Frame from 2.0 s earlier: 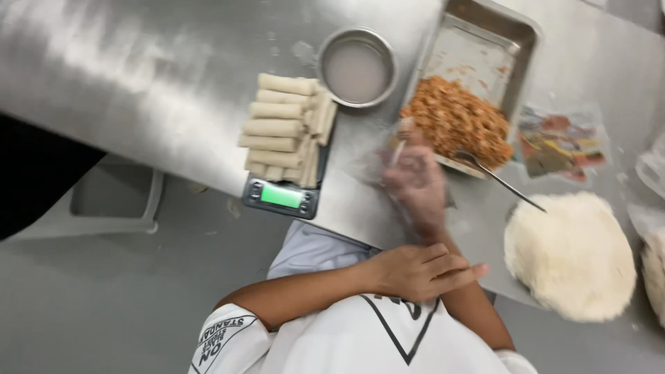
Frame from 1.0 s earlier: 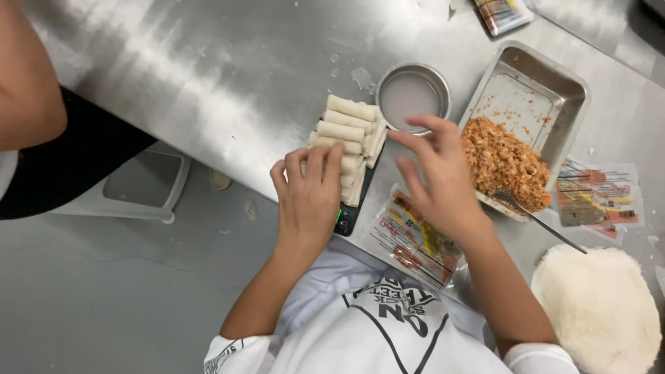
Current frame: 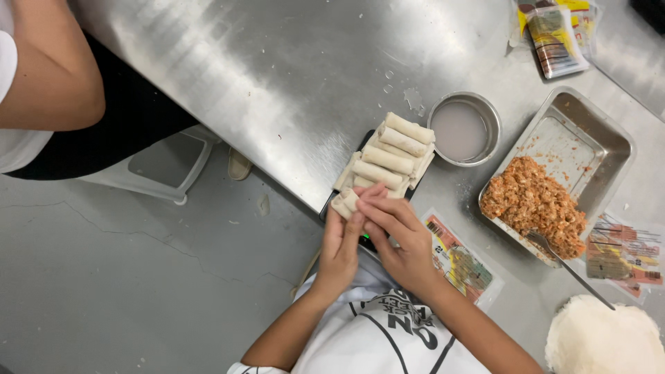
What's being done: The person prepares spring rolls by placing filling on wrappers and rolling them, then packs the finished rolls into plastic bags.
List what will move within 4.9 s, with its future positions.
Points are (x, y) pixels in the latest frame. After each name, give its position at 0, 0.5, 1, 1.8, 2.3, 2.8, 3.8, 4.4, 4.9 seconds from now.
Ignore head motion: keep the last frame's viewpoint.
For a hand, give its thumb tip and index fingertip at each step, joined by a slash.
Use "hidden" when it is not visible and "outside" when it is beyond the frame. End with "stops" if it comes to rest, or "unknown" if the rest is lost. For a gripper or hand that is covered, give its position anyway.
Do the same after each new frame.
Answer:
printed clear plastic bag: (453, 262) (453, 262) (453, 262) (453, 262) (459, 261) (461, 267) (444, 259) (437, 260) (455, 265)
bunch of spring rolls: (349, 204) (339, 205) (336, 211) (423, 251) (525, 330) (499, 301) (430, 264) (412, 260) (453, 258)
left hand: (361, 211)/(364, 186) (345, 206)/(341, 184) (347, 214)/(333, 185) (431, 250)/(433, 229) (479, 293)/(475, 287) (469, 257)/(477, 250) (521, 330)/(524, 325) (523, 342)/(537, 329) (383, 181)/(402, 172)
right hand: (362, 220)/(358, 203) (369, 201)/(371, 196) (372, 205)/(363, 190) (418, 279)/(446, 243) (512, 351)/(547, 330) (491, 324)/(500, 287) (443, 298)/(442, 283) (442, 292)/(441, 278) (515, 330)/(494, 319)

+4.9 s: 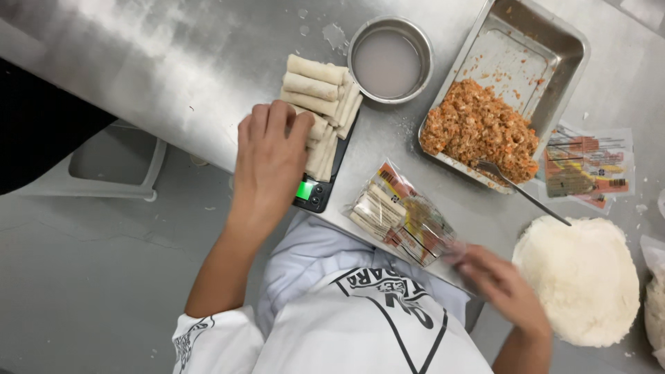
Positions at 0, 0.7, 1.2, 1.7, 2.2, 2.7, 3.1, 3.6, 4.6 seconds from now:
printed clear plastic bag: (400, 215) (414, 210) (422, 210) (431, 205) (431, 205) (439, 218) (431, 218) (424, 222) (396, 213)
bunch of spring rolls: (377, 210) (384, 203) (385, 204) (387, 203) (387, 203) (408, 213) (400, 213) (388, 214) (368, 216)
pair of spring rolls: (303, 123) (300, 132) (288, 168) (418, 215) (429, 260) (450, 254) (427, 229) (420, 214) (383, 189)
left hand: (287, 140)/(304, 126) (313, 146)/(315, 124) (307, 176)/(293, 159) (428, 222)/(438, 189) (421, 269)/(433, 234) (399, 187)/(409, 173) (394, 184)/(400, 168) (412, 194)/(422, 187) (458, 222)/(451, 218)
right hand: (465, 270)/(445, 263) (375, 235)/(366, 221) (404, 229)/(400, 216) (430, 228)/(443, 210) (431, 282)/(442, 246) (453, 276)/(469, 255) (443, 266)/(449, 240) (430, 232)/(434, 213) (428, 256)/(464, 186)

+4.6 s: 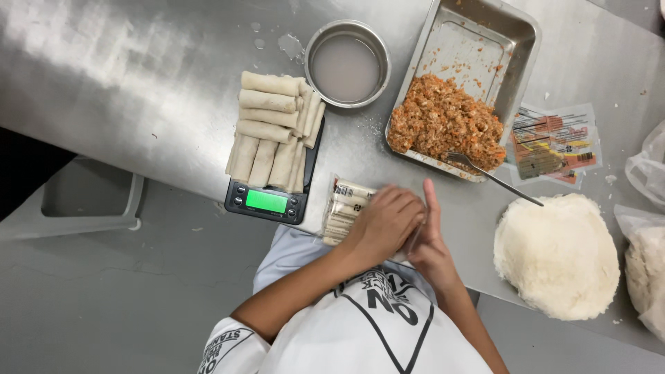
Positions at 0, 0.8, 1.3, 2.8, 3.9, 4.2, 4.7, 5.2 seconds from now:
printed clear plastic bag: (366, 216) (379, 194) (379, 204) (379, 198) stops
bunch of spring rolls: (341, 221) (361, 192) hidden (353, 195) stops
pair of spring rolls: (353, 192) (368, 171) (354, 168) (365, 172) stops
bunch of spring rolls: hidden hidden (264, 108) (368, 210) (374, 214) (395, 208) (417, 203) (397, 216)
left hand: (427, 217)/(422, 214) (383, 232)/(367, 173) (383, 211)/(392, 175) (361, 218)/(359, 195) (382, 225)/(376, 193) (296, 153)/(314, 130) (349, 214)/(341, 183) (382, 221)/(375, 198)
right hand: (403, 254)/(431, 180) (384, 220)/(413, 172) (428, 243)/(428, 214) (380, 226)/(387, 207) (369, 245)/(389, 210) (398, 230)/(406, 189) (412, 234)/(447, 196) (382, 246)/(420, 211)

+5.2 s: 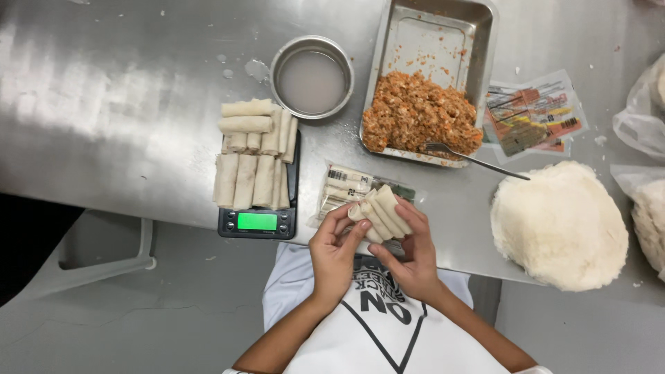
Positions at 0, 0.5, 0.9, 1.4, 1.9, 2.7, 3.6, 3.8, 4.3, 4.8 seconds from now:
printed clear plastic bag: (366, 197) (364, 201) (372, 208) (369, 209) (364, 209) (375, 201) (370, 203) (370, 204) (370, 206) (446, 232)
bunch of spring rolls: (382, 214) (463, 220) (418, 222) (385, 219) (384, 222) (393, 214) (397, 222) (397, 221) (397, 219) hidden
pair of spring rolls: (246, 115) (246, 115) (246, 115) (246, 115) (246, 115) (394, 254) (420, 207) (414, 201) (401, 192) hidden
left hand: (366, 222)/(356, 201) (405, 224)/(399, 223) (357, 191)/(371, 174) (354, 193)/(370, 172) (317, 166)/(333, 152) (387, 268)/(387, 246) (385, 199)/(386, 181) (426, 203)/(408, 196) (399, 204)/(397, 176) (428, 241)/(431, 222)
right hand: (372, 247)/(401, 205) (452, 243)/(492, 212) (425, 250)/(430, 204) (408, 228)/(393, 197) (414, 235)/(405, 201) (393, 266)/(391, 245) (423, 225)/(425, 205) (422, 216)/(419, 199) (421, 233)/(442, 200) (426, 255)/(428, 233)

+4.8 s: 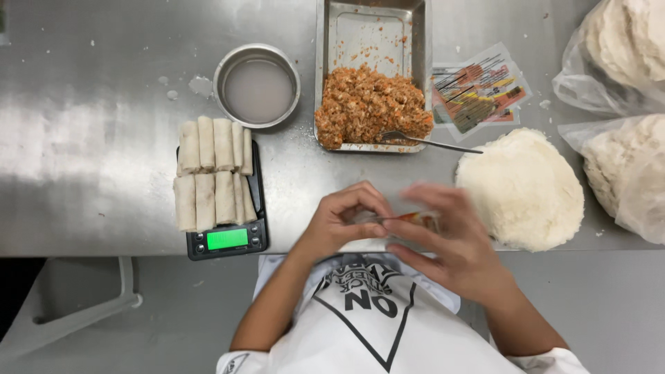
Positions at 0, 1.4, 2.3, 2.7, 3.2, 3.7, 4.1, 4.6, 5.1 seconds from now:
printed clear plastic bag: (403, 221) outside stops
printed clear plastic bag: (481, 88) (485, 84) (351, 201) (359, 203) (359, 204) (371, 208) (373, 202) (374, 203) (356, 207)
left hand: (388, 233)/(388, 214) (344, 213)/(344, 201) (389, 233)/(370, 199) (384, 215)/(381, 205) (354, 229)/(362, 212) (344, 229)/(337, 214) (350, 220)/(343, 215) (341, 214)/(346, 214) (361, 231)/(363, 215)
right hand: (388, 246)/(384, 225) (519, 87)/(520, 90) (378, 218)/(391, 230) (389, 229)/(389, 236) (403, 227)/(393, 223) (412, 222)/(401, 219) (407, 220)/(397, 219) (415, 214)/(404, 198) (384, 236)/(375, 208)

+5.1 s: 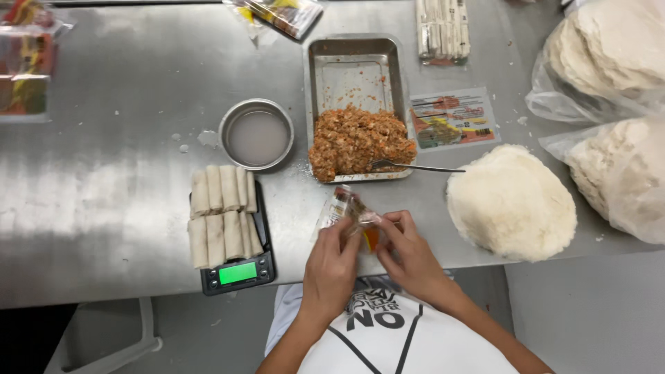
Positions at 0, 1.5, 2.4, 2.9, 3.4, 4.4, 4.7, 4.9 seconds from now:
printed clear plastic bag: (350, 219) (370, 222) (359, 217) stops
bunch of spring rolls: hidden (215, 236) (283, 237) (273, 264) (225, 292) (284, 259) (293, 251) (305, 242)
left hand: (357, 241)/(356, 226) (356, 250)/(346, 199) (251, 269)/(260, 261) (273, 262)/(272, 245) (240, 288)/(228, 266) (301, 265)/(283, 243) (309, 258)/(287, 233) (322, 250)/(303, 229)
right hand: (379, 245)/(367, 219) (415, 217)/(405, 221) (289, 256)/(294, 224) (289, 273)/(281, 257) (247, 303)/(230, 281) (306, 265)/(295, 243) (313, 260)/(300, 233) (321, 277)/(319, 227)

